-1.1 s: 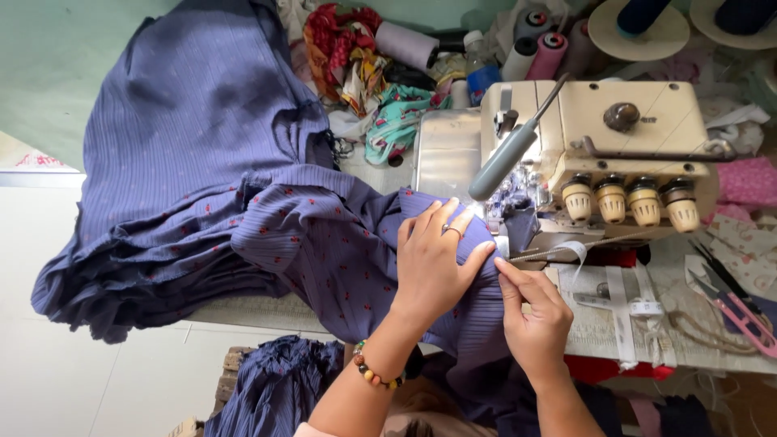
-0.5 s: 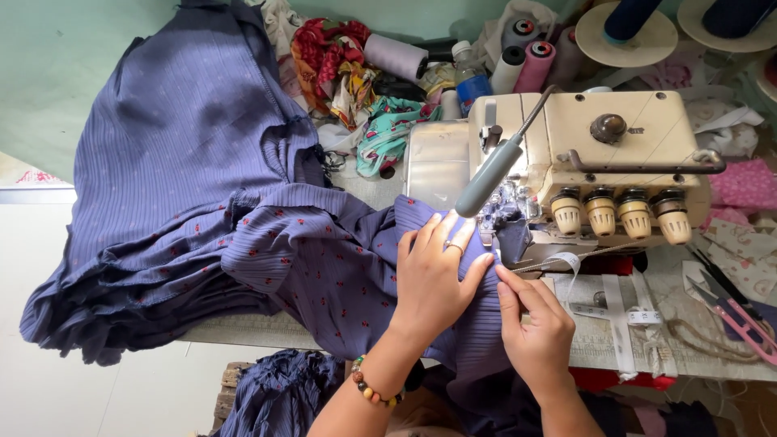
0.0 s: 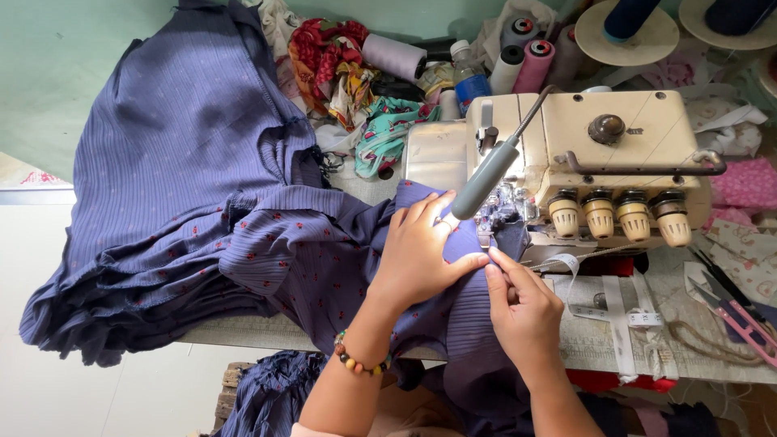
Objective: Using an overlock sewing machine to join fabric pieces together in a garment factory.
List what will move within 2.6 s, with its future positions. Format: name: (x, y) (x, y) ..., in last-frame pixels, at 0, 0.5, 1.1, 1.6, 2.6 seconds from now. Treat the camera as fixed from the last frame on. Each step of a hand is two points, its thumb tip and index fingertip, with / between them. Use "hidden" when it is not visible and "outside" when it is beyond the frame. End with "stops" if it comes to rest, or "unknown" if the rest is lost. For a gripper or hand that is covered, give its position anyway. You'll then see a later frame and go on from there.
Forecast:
purple cherry-print garment: (386, 273) (392, 271) (404, 267) (414, 257) (410, 267)
left hand: (485, 258)/(456, 228) (477, 250)/(460, 202) (475, 239)/(468, 177) (356, 304)/(363, 292) (445, 259)/(431, 252)
right hand: (493, 269)/(494, 250) (484, 267)/(490, 261) (483, 276)/(490, 258) (468, 325)/(489, 310) (464, 333)/(495, 292)

